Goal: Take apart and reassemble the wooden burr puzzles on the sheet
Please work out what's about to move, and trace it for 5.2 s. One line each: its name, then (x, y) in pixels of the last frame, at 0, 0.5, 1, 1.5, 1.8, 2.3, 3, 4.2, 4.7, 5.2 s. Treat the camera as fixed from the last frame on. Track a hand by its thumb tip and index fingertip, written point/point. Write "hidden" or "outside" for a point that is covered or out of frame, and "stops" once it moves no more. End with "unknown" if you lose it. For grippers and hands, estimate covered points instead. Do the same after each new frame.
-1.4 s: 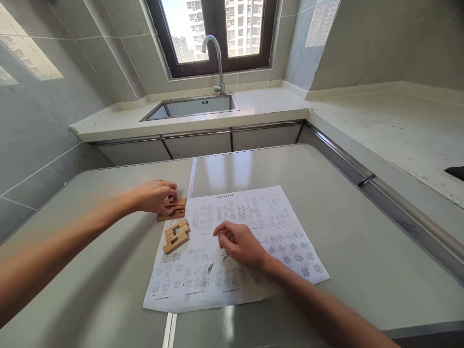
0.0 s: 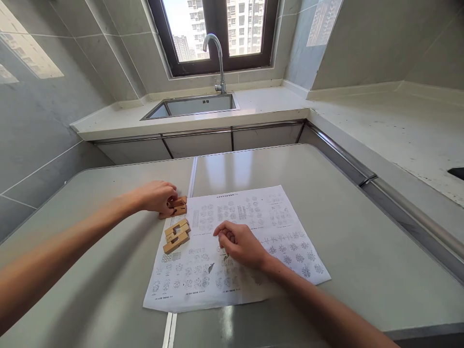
dark wooden slotted slat: (181, 200) (189, 197) (223, 205) (236, 212) (228, 215) (225, 216) (226, 215) (227, 217) (218, 206) (216, 206)
dark wooden notched slat: (174, 213) (184, 210) (216, 219) (239, 227) (236, 229) (231, 234) (234, 234) (246, 231) (229, 216) (226, 213)
dark wooden notched slat: (179, 206) (187, 204) (222, 212) (234, 219) (224, 222) (215, 221) (205, 224) stops
left hand: (171, 209)/(167, 208) (180, 207)/(177, 206) (216, 217)/(214, 213) (236, 224)/(232, 222) (231, 231)/(229, 213) (220, 226)/(223, 217) (218, 224)/(222, 218) (221, 221)/(218, 223) (213, 215)/(212, 217) (214, 216)/(217, 205)
right hand: (222, 237)/(216, 240) (221, 237)/(216, 240) (231, 218)/(228, 221) (240, 208)/(237, 211) (241, 207)/(239, 210) (237, 215)/(238, 216) (236, 230)/(242, 218) (247, 227)/(260, 229) (234, 212)/(243, 221) (230, 210)/(239, 220)

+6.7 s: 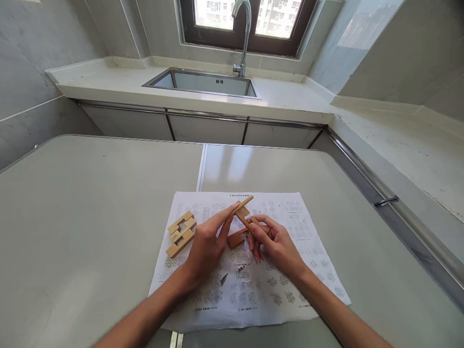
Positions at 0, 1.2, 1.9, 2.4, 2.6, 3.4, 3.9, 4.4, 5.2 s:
dark wooden slotted slat: (241, 206) (246, 212) (246, 213) (246, 213) (246, 213) (235, 208) (235, 210) (232, 208) (236, 216)
dark wooden notched slat: (245, 217) (243, 215) (242, 214) (242, 215) (242, 214) (241, 218) (236, 222) (227, 221) (231, 227)
dark wooden notched slat: (237, 238) (237, 238) (237, 238) (237, 238) (237, 238) (237, 238) (246, 236) (269, 218) (262, 212)
left hand: (233, 221)/(240, 204) (241, 227)/(248, 207) (240, 228)/(248, 210) (239, 229)/(247, 210) (238, 228)/(246, 210) (232, 215)/(235, 204) (231, 215)/(235, 208) (224, 215)/(229, 207) (228, 220)/(234, 214)
right hand: (250, 224)/(246, 227) (251, 223)/(242, 224) (250, 223)/(241, 224) (249, 223)/(241, 225) (249, 223)/(241, 225) (244, 237)/(242, 224) (244, 238)/(242, 234) (269, 210)/(268, 217) (266, 218)/(258, 209)

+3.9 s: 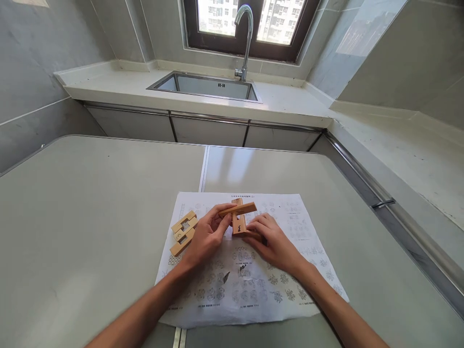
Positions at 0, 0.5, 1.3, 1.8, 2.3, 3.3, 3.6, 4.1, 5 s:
dark wooden slotted slat: (238, 210) (234, 208) (238, 215) (236, 215) (237, 216) (238, 224) (238, 221) (271, 195) (293, 198)
dark wooden notched slat: (239, 220) (230, 220) (233, 226) (235, 227) (237, 234) (246, 237) (244, 237) (272, 198) (292, 193)
dark wooden notched slat: (248, 234) (271, 216) (264, 210) (257, 215) (253, 225) (255, 226) (256, 227) (272, 200) (294, 200)
left hand: (234, 214)/(237, 207) (226, 214)/(231, 206) (231, 219)/(236, 213) (231, 220)/(239, 214) (233, 224)/(244, 211) (259, 264)/(251, 207) (256, 261)/(253, 214) (248, 234)/(242, 203) (247, 235)/(246, 211)
right hand: (246, 237)/(244, 233) (270, 210)/(269, 217) (268, 217)/(260, 208) (263, 221)/(257, 212) (252, 229)/(250, 222) (254, 232)/(257, 233) (254, 236)/(248, 244) (275, 206)/(275, 215) (294, 200)/(296, 199)

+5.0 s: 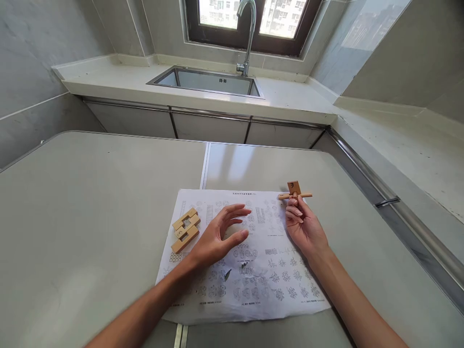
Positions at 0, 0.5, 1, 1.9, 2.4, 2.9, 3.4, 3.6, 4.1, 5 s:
light wooden notched block: (185, 218) (185, 218) (185, 218) (234, 215) (241, 213) (238, 223) (237, 221) (240, 224) (240, 223) (224, 209)
light wooden notched block: (188, 226) (188, 226) (205, 225) (234, 223) (243, 220) stops
light wooden notched block: (186, 239) (186, 239) (205, 237) (233, 233) (244, 230) (248, 233) (256, 224) (257, 224) (255, 227) (251, 226)
left hand: (248, 232)/(247, 208) (249, 232)/(250, 212) (221, 245)/(223, 229) (237, 232)/(230, 207) (254, 232)/(239, 211) (239, 245)/(238, 208) (238, 239)/(236, 208) (242, 242)/(237, 210) (243, 242)/(237, 209) (229, 223)/(223, 204)
right hand: (296, 197)/(299, 197) (289, 196)/(288, 200) (262, 214)/(261, 220) (260, 216)/(259, 222) (258, 216)/(258, 221) (245, 253)/(248, 216) (257, 242)/(256, 213) (257, 244)/(255, 208) (256, 248)/(253, 212) (249, 246)/(252, 211)

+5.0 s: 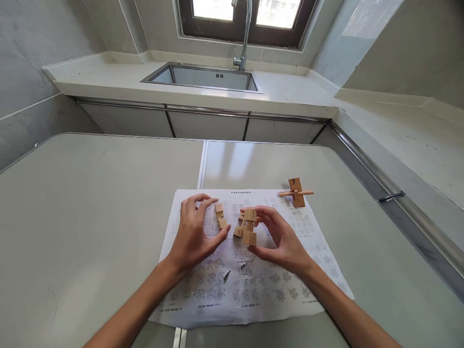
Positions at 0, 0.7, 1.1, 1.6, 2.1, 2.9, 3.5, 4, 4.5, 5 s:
light wooden notched block: (239, 227) (239, 227) (244, 226) (250, 226) (240, 238) (242, 234) (241, 230) (242, 229) (242, 230) (202, 205)
light wooden notched block: (249, 227) (225, 215) (229, 215) (233, 221) (247, 240) (251, 239) (253, 240) (254, 240) (254, 240) (214, 204)
left hand: (227, 224)/(220, 204) (225, 212)/(234, 219) (229, 219)/(228, 234) (234, 222)/(234, 228) (237, 226)/(250, 234) (242, 229)/(249, 247) (248, 234)/(256, 241) (247, 233)/(257, 241) (248, 234)/(257, 244) (206, 199)/(221, 205)
right hand: (247, 248)/(250, 212) (243, 239)/(239, 213) (247, 237)/(242, 213) (251, 241)/(258, 215) (245, 248)/(246, 226) (244, 246)/(245, 229) (244, 247)/(246, 227) (244, 247)/(248, 225) (244, 248)/(247, 226) (244, 234)/(240, 222)

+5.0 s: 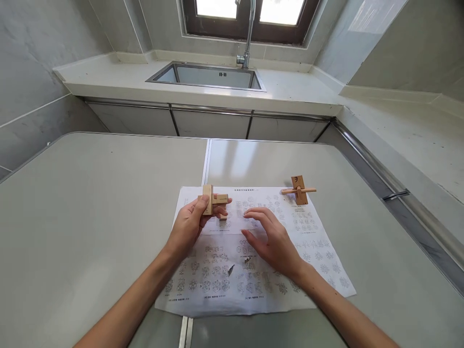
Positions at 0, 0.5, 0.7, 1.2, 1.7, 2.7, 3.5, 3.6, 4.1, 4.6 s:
light wooden notched block: (223, 215) (223, 215) (228, 207) (248, 204) (247, 204) (240, 225) (237, 224) (236, 225) (234, 219) (235, 225)
light wooden notched block: (207, 200) (205, 200) (205, 201) (222, 215) (225, 218) (230, 220) (226, 221) (226, 222) (223, 215) (226, 223)
light wooden notched block: (219, 199) (216, 200) (217, 201) (233, 221) (235, 225) (232, 235) (229, 235) (228, 236) (231, 229) (235, 237)
left hand: (211, 195)/(226, 201) (207, 196)/(222, 199) (207, 197)/(222, 200) (224, 210)/(236, 217) (225, 212)/(229, 215) (225, 212)/(237, 217) (220, 208)/(233, 221) (221, 209)/(232, 215) (241, 238)/(233, 210) (243, 244)/(241, 213)
right hand: (247, 229)/(244, 217) (225, 224)/(224, 193) (229, 219)/(228, 195) (253, 199)/(258, 214) (252, 210)/(251, 208) (241, 230)/(242, 224) (238, 230)/(237, 225) (237, 231)/(235, 226) (240, 225)/(240, 221) (240, 229)/(237, 224)

